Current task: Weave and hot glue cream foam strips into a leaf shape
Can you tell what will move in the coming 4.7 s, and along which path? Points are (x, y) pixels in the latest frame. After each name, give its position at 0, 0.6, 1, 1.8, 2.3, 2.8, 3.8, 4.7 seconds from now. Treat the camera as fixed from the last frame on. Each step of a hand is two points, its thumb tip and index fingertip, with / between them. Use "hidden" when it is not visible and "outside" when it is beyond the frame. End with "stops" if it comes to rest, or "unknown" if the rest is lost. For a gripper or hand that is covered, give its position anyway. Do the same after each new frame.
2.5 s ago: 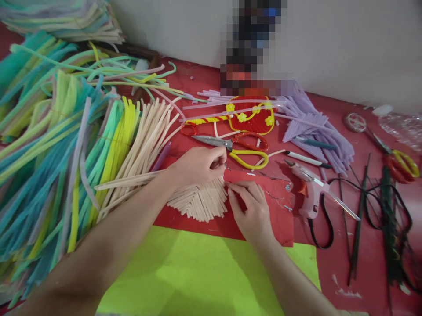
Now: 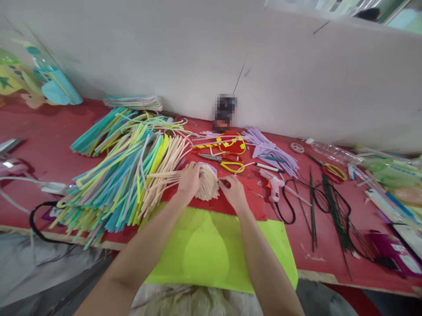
cream woven leaf with lilac backing: (206, 183) (205, 183) (205, 183) (205, 183) (206, 185) (209, 188) (230, 160) (223, 164)
left hand: (201, 174)/(203, 170) (192, 167)/(192, 167) (195, 168)/(195, 167) (195, 168)/(196, 168) (195, 169)/(197, 169) (203, 170)/(205, 169) (196, 160)/(197, 151) (211, 167)/(208, 161)
right hand: (221, 181)/(218, 181) (221, 182)/(218, 181) (221, 181)/(218, 182) (223, 181)/(219, 179) (223, 178)/(220, 176) (220, 177)/(221, 172) (244, 172)/(242, 165) (230, 176)/(227, 173)

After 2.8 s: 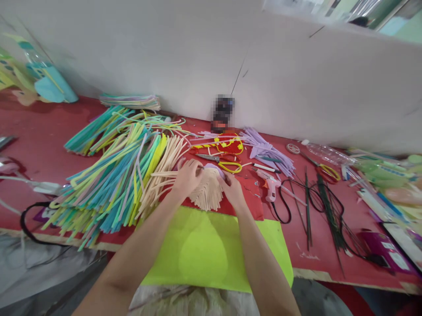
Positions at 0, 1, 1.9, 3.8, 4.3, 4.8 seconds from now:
cream woven leaf with lilac backing: (207, 188) (228, 160) (221, 164) hidden hidden hidden
left hand: (200, 170)/(203, 169) (194, 160)/(194, 151) (208, 167)/(206, 161) (209, 172)/(209, 170) stops
right hand: (218, 177)/(218, 172) (241, 172)/(240, 165) (227, 176)/(224, 173) unknown

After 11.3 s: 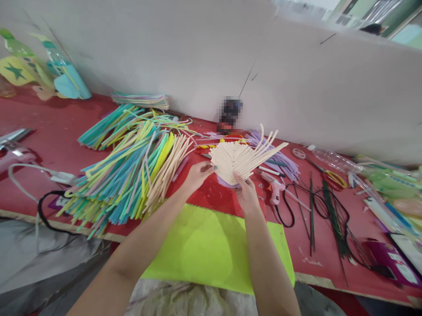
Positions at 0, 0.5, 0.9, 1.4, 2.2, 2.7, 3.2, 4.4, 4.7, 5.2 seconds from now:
right hand: (235, 174)/(235, 171) (233, 175)/(232, 172) (227, 179)/(228, 168) stops

